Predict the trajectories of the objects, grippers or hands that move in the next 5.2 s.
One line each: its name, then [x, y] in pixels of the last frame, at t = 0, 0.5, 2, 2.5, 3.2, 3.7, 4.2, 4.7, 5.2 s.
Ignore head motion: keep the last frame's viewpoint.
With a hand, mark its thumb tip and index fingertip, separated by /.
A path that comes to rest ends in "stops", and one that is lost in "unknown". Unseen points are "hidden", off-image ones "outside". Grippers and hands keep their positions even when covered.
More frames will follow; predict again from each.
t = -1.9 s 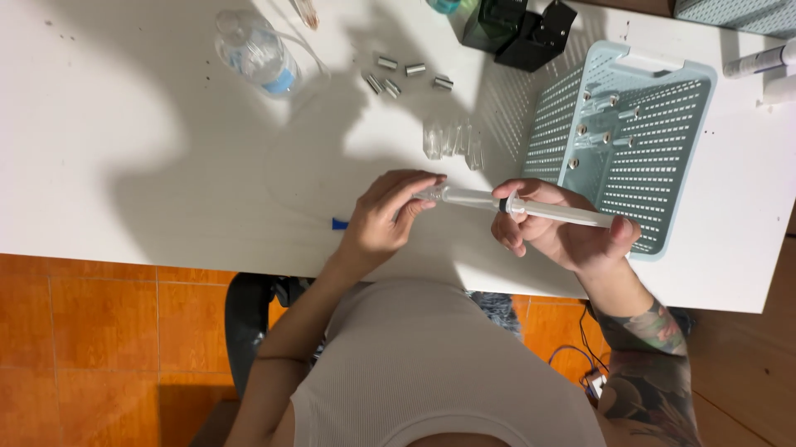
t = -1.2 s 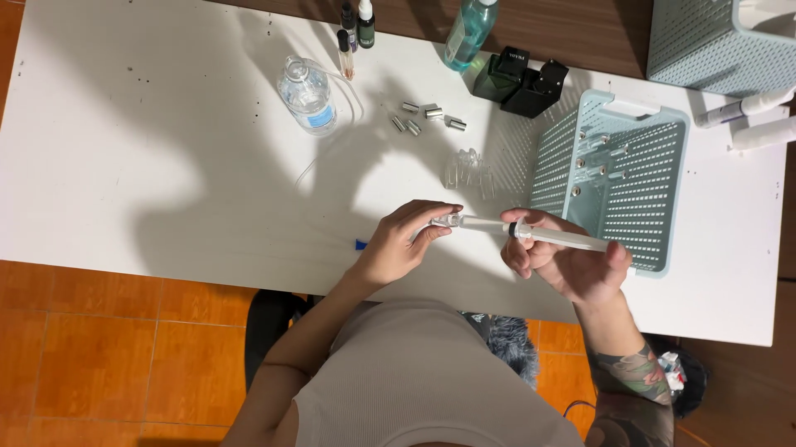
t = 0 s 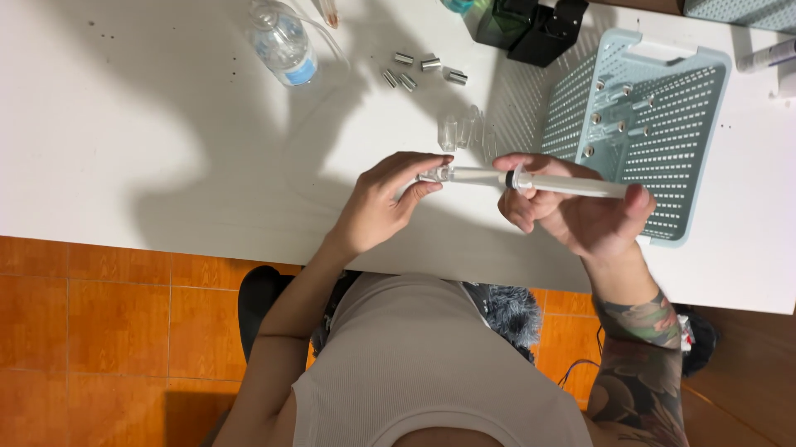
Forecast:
clear plastic syringe: [527, 180] [539, 167] [536, 155] [533, 156] [531, 156] [531, 153] [535, 144] [533, 141] [523, 142]
small clear glass vial: [432, 175] [437, 170] [439, 165] [438, 165] [438, 164] [438, 163] stops
left hand: [439, 184]/[446, 159] [442, 183]/[445, 153] [444, 177]/[453, 152] [443, 178]/[451, 153] [444, 179]/[449, 153] [444, 176]/[450, 150] [446, 173]/[451, 145] stops
right hand: [646, 191]/[517, 181] [661, 162]/[513, 161] [658, 152]/[523, 141] [654, 153]/[516, 143] [648, 149]/[515, 140] [646, 146]/[512, 139] [646, 123]/[510, 145] [646, 117]/[511, 138] [623, 121]/[512, 139]

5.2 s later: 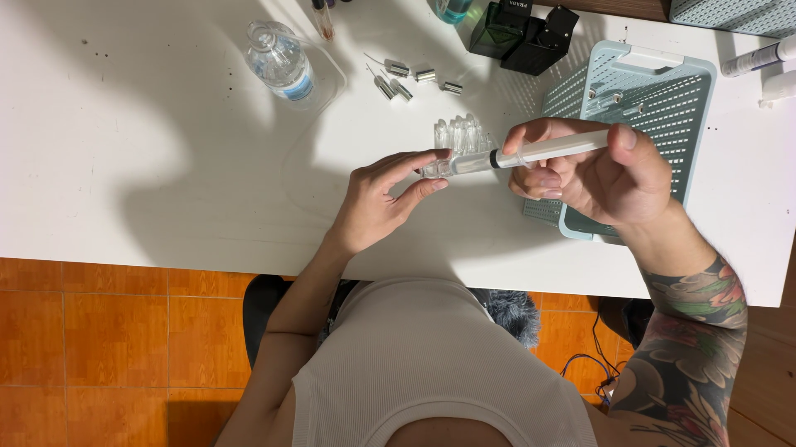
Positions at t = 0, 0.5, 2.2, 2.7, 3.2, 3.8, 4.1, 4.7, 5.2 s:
clear plastic syringe: [520, 154] [509, 156] hidden hidden hidden hidden [339, 46] [425, 158] [424, 157]
small clear glass vial: [432, 169] [430, 169] [371, 181] [366, 176] [365, 179] [366, 183] [359, 185] [365, 183] [381, 180]
left hand: [441, 182]/[444, 154] [437, 182]/[440, 154] [381, 192]/[371, 169] [378, 189]/[367, 165] [372, 189]/[367, 168] [375, 196]/[369, 176] [368, 197]/[361, 172] [379, 194]/[370, 170] [391, 194]/[385, 169]
right hand: [617, 135]/[509, 150] [598, 136]/[504, 150] unknown

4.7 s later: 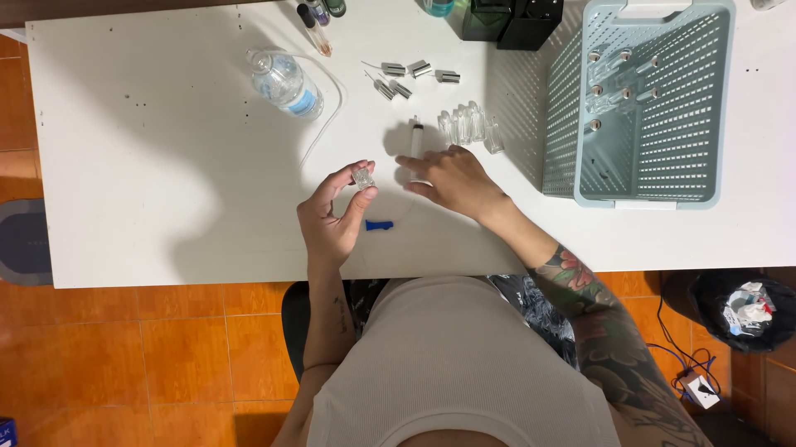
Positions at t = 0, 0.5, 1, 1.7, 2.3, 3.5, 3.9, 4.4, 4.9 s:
small clear glass vial: [362, 179] [374, 173] [390, 163] [411, 145] [419, 145] [424, 153] [421, 159] [422, 169] [513, 182]
silver spray cap: [449, 77] [449, 78] [453, 72] [466, 101] [420, 122] [433, 142] [431, 152] [432, 168] [531, 176]
left hand: [376, 188]/[364, 166] [387, 186]/[377, 163] [399, 177]/[390, 152] [425, 159]/[417, 130] [432, 158]/[422, 133] [433, 164]/[427, 142] [429, 167]/[425, 146] [430, 171]/[428, 150] [483, 199]/[468, 150]
right hand: [412, 185]/[399, 161] [446, 88]/[446, 73] [438, 83]/[436, 61] [467, 117]/[470, 89] [438, 134]/[425, 122] [423, 163]/[411, 126] [435, 155]/[416, 140] [435, 161]/[413, 151] [492, 188]/[492, 169]

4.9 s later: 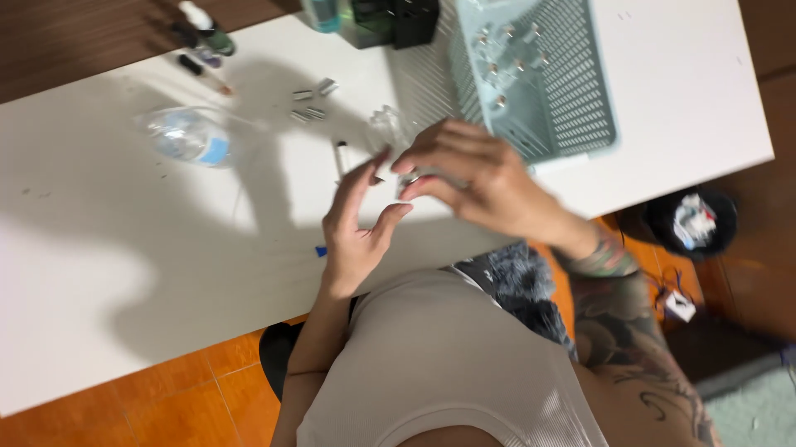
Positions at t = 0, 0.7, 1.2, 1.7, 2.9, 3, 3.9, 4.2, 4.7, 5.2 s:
clear plastic syringe: [342, 164] [342, 164] [342, 164] [342, 164] [367, 148] [379, 151] [388, 171] stops
small clear glass vial: [405, 186] [531, 96] [518, 96] [509, 104] stops
silver spray cap: [414, 179] [551, 90] [534, 91] [520, 97] stops
clear tube with blue roller clamp: [322, 251] [322, 251] [322, 251] [320, 249] [278, 212] [281, 205] [338, 184] stops
left hand: [408, 199]/[378, 158] [270, 212]/[249, 191] [279, 216]/[269, 197] [340, 243]/[328, 237] [287, 215]/[297, 205] [292, 208]/[300, 198] [339, 191]/[341, 179] stops
right hand: [403, 191]/[399, 173] [533, 98]/[532, 88] [528, 98]/[524, 90] unknown

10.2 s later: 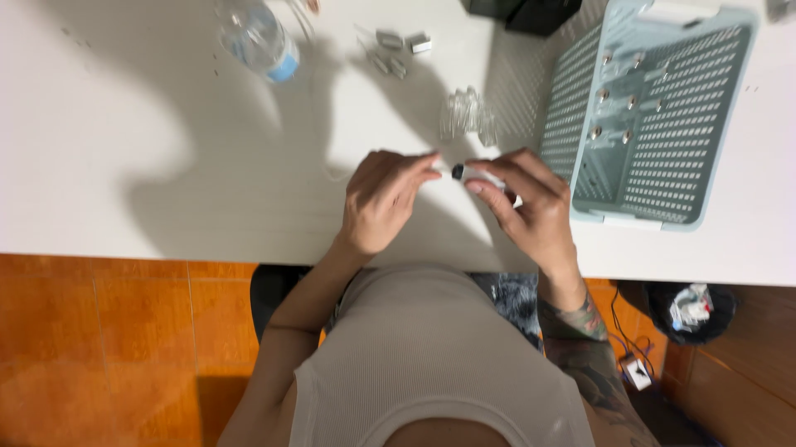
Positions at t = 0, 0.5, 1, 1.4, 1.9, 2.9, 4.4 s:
clear plastic syringe: [483, 180] [480, 188] [500, 178] stops
clear tube with blue roller clamp: [438, 166] [439, 180] [398, 165] [406, 168] [395, 166] [405, 165] [399, 168]
left hand: [431, 164]/[443, 156] [426, 167]/[442, 177] [408, 180]/[419, 154] [392, 173]/[413, 170] [396, 176]/[411, 158] [400, 175]/[413, 158] [389, 179]/[400, 152]

